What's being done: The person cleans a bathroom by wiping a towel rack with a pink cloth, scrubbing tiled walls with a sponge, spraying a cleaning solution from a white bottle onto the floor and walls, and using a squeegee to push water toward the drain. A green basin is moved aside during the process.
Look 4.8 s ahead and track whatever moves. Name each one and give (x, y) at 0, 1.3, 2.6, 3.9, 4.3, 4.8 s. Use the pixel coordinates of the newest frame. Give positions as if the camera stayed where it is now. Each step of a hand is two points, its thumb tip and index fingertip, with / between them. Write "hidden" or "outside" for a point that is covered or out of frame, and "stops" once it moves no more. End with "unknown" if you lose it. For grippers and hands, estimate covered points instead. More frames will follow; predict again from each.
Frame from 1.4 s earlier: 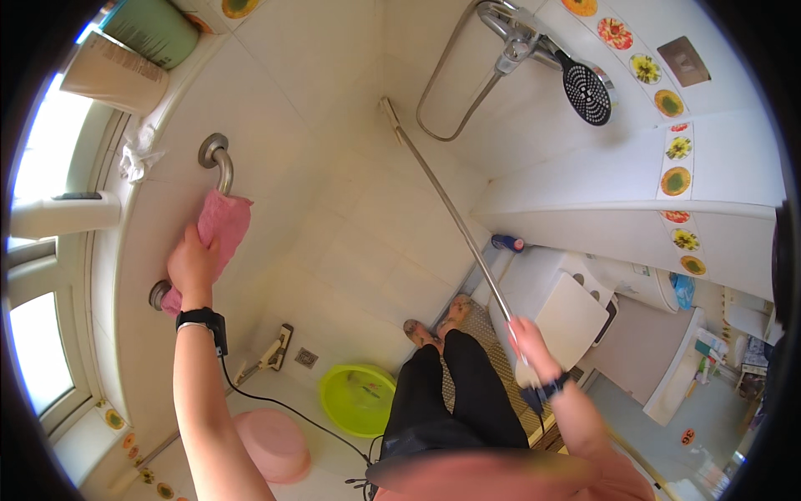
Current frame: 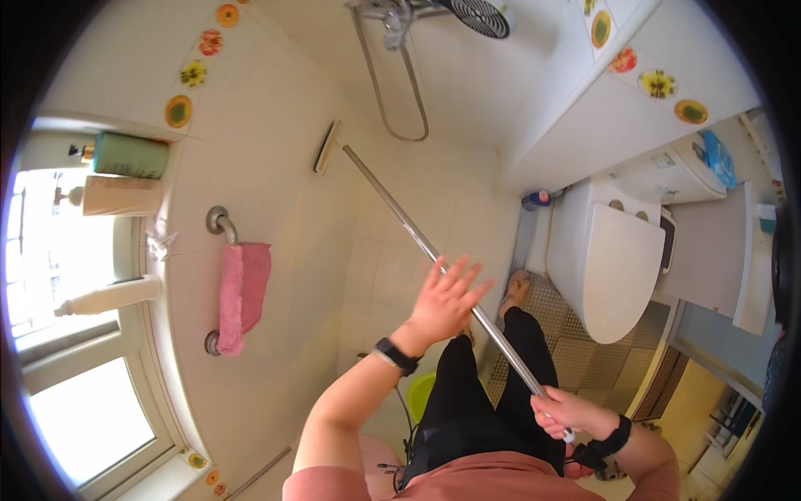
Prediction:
pink cloth: (244, 292) (244, 292) (227, 295) (457, 284) (485, 306) (453, 297)
long-handled scrub brush with metal pole: (429, 250) (418, 262) (436, 265) (437, 281) (440, 267) (438, 244)
left hand: (459, 306)/(471, 281) (479, 354)/(476, 357) (240, 314)/(246, 313) (430, 281)/(445, 290) (475, 306)/(478, 308) (435, 291)/(442, 307)
right hand: (533, 396)/(536, 405) (487, 400)/(496, 400) (480, 342)/(491, 346) (486, 381)/(488, 378) (488, 345)/(492, 350) (499, 324)/(498, 340)

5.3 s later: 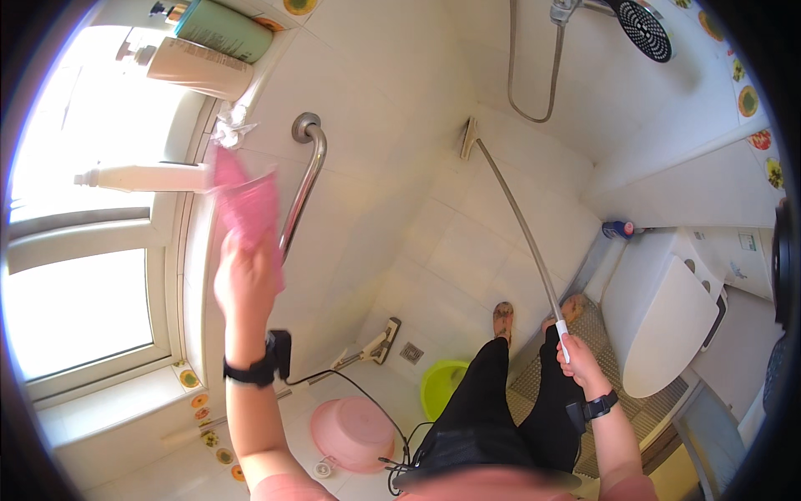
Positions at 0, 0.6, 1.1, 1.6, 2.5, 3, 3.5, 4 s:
pink cloth: (247, 210) (318, 199) (313, 204) stops
long-handled scrub brush with metal pole: (522, 223) (528, 219) (514, 205) (505, 221) (515, 217) (522, 215) (510, 212) (500, 217)
left hand: (272, 235)/(262, 229) (295, 187)/(285, 184) (299, 245)/(265, 223) (534, 314)/(535, 320) (543, 335)/(538, 347) (531, 286)/(532, 296) (518, 272)/(517, 278) (509, 284)/(507, 297)
right hand: (565, 334)/(561, 349) (561, 336)/(562, 343) (526, 299)/(531, 304) (512, 385)/(520, 379) (521, 400)/(522, 378) (519, 341)/(521, 318) (508, 319)/(510, 309) (493, 329)/(499, 321)

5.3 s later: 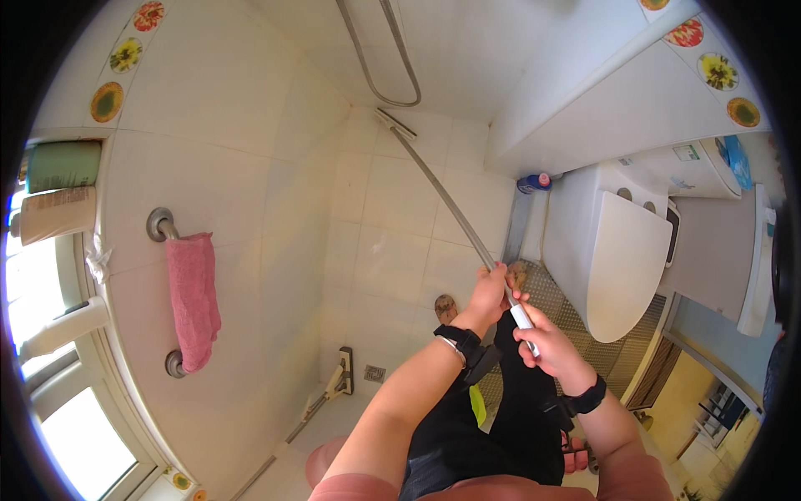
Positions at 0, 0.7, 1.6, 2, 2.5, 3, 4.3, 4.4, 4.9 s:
long-handled scrub brush with metal pole: (452, 207) (434, 196) (415, 199) (407, 197) (404, 208) (403, 201) (404, 196) (404, 193) (402, 176)
left hand: (496, 263)/(496, 267) (471, 235)/(477, 243) (471, 241)/(471, 251) (453, 247)/(450, 255) (452, 268)/(450, 274) (444, 250)/(446, 259) (446, 241)/(447, 246) (456, 251)/(455, 254) (469, 242)/(473, 245)
right hand: (517, 324)/(510, 299) (498, 295)/(496, 264) (500, 324)/(489, 299) (470, 333)/(461, 299) (466, 359)/(459, 318) (449, 319)/(443, 302) (455, 313)/(449, 297) (468, 327)/(460, 308) (488, 327)/(477, 307)

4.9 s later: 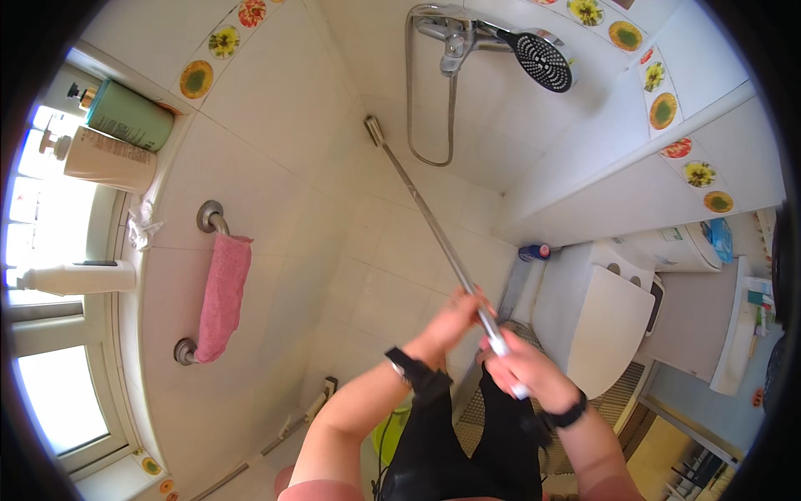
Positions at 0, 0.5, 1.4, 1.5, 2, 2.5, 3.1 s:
long-handled scrub brush with metal pole: (438, 232) (477, 249) (497, 242) (492, 248) (455, 270) (444, 302) (429, 340)
left hand: (481, 295)/(483, 297) (544, 372)/(554, 349) (566, 382)/(577, 366) (544, 323)/(554, 326) (479, 285)/(480, 291) (529, 388)/(525, 390) (530, 436)/(528, 430)
right hand: (491, 362)/(483, 347) (568, 453)/(560, 430) (603, 465)/(591, 436) (580, 411)/(565, 388) (536, 412)/(543, 394) (589, 496)/outside outside

